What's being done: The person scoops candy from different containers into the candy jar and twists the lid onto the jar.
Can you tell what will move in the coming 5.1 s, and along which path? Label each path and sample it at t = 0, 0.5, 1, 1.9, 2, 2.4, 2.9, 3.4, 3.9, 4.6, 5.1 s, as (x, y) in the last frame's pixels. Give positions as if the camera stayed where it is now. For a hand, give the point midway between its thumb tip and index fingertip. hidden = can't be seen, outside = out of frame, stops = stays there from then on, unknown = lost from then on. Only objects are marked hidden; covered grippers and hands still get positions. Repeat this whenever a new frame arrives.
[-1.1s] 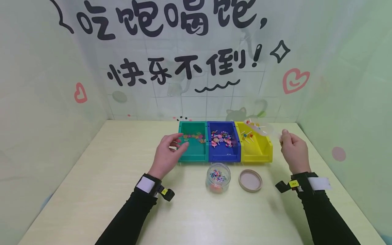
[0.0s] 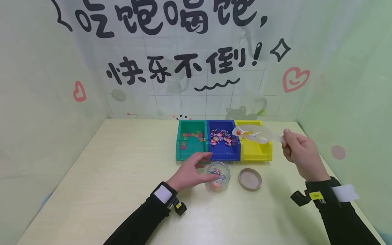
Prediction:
translucent plastic scoop: (260, 135) (256, 144) (250, 154) (245, 163) (245, 162) (245, 163) (245, 164) (242, 159) (243, 139) (224, 125) (200, 142)
first scoopful of ball lollipop candies: (244, 132) (242, 144) (236, 155) (217, 174) (217, 174) (217, 174) (217, 174) (217, 174) (217, 174) (217, 174) hidden
left hand: (212, 164) (214, 171) (214, 172) (214, 172) (214, 172) (214, 172) (214, 171) (205, 154) (181, 136) (176, 140) (176, 142)
right hand: (276, 139) (272, 146) (267, 152) (262, 157) (262, 157) (262, 158) (260, 159) (257, 160) (253, 153) (233, 133) (207, 143)

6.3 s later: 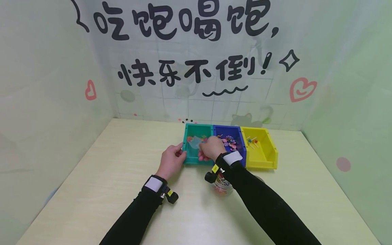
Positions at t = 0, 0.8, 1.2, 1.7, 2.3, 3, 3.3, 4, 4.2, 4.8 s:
translucent plastic scoop: (197, 143) (195, 142) (198, 137) (203, 134) (213, 129) (229, 128) (235, 127) (251, 134) (255, 138) (262, 150)
scoopful of orange and pink candies: (190, 140) (191, 140) (192, 135) (193, 129) (202, 123) (221, 124) (227, 124) (243, 133) (246, 136) (253, 151)
left hand: (183, 146) (183, 146) (183, 146) (183, 146) (183, 147) (182, 139) (190, 139) (214, 162) (218, 169) (220, 176)
right hand: (197, 147) (198, 145) (202, 142) (210, 141) (221, 138) (239, 135) (248, 134) (267, 140) (271, 142) (279, 153)

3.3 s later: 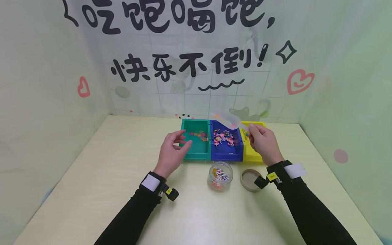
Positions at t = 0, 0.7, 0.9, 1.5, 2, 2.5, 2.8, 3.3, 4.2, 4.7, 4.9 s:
translucent plastic scoop: (232, 122) (247, 129) (251, 132) (258, 145) (255, 156) (249, 164) (249, 163) (247, 162) (245, 139) (251, 120) (251, 114)
scoopful of orange and pink candies: (224, 119) (239, 128) (243, 131) (249, 146) (247, 157) (236, 168) (220, 175) (220, 175) (220, 175) hidden hidden
left hand: (186, 135) (211, 158) (214, 164) (217, 172) (217, 172) (217, 171) (217, 172) (216, 169) (190, 136) (179, 135) (179, 139)
right hand: (245, 129) (263, 134) (268, 137) (276, 148) (272, 155) (266, 161) (266, 161) (264, 161) (258, 152) (257, 138) (257, 131)

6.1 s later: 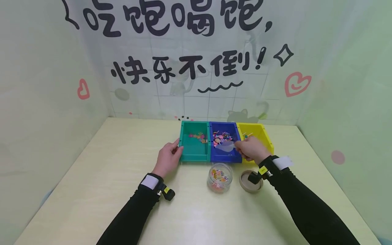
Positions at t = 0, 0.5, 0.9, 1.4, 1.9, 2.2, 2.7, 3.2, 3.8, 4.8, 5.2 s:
translucent plastic scoop: (227, 146) (224, 142) (224, 141) (223, 140) (223, 141) (223, 140) (221, 141) (223, 142) (226, 141) (234, 132) (237, 128)
scoopful of pink swirl lollipop candies: (220, 138) (218, 136) (219, 135) (218, 135) (218, 136) (218, 136) (218, 139) (219, 139) (220, 138) (226, 127) (228, 124)
right hand: (233, 149) (226, 148) (226, 146) (225, 145) (225, 145) (225, 145) (225, 145) (225, 145) (230, 147) (240, 139) (247, 136)

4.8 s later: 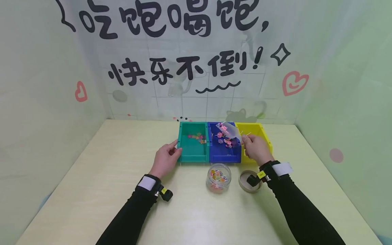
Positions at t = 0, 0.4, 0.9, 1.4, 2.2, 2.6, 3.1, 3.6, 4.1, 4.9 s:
translucent plastic scoop: (232, 132) (235, 128) (245, 126) (250, 127) (252, 133) (249, 138) (246, 149) (243, 157) (241, 157) (239, 134)
scoopful of pink swirl lollipop candies: (224, 127) (225, 124) (232, 122) (235, 126) (235, 135) (232, 141) (233, 155) (233, 164) (220, 175) (220, 175)
left hand: (178, 143) (178, 142) (182, 138) (196, 144) (214, 167) (215, 172) stops
right hand: (238, 139) (245, 136) (256, 131) (266, 131) (268, 131) (264, 134) (259, 141) (254, 146) (254, 145) (254, 142)

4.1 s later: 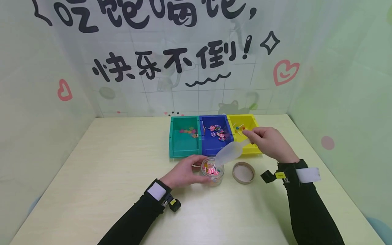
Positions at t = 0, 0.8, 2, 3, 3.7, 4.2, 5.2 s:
translucent plastic scoop: (232, 151) (229, 128) (253, 132) (245, 132) (245, 130) (252, 128) (259, 118)
second scoopful of ball lollipop candies: (239, 128) (239, 128) (239, 128) (238, 127) (237, 125) (241, 123) (246, 114)
left hand: (207, 168) (206, 165) (170, 139) (170, 139) (170, 139) (170, 139) (178, 135)
right hand: (245, 139) (244, 135) (257, 132) (246, 139) (248, 136) (262, 135) (271, 124)

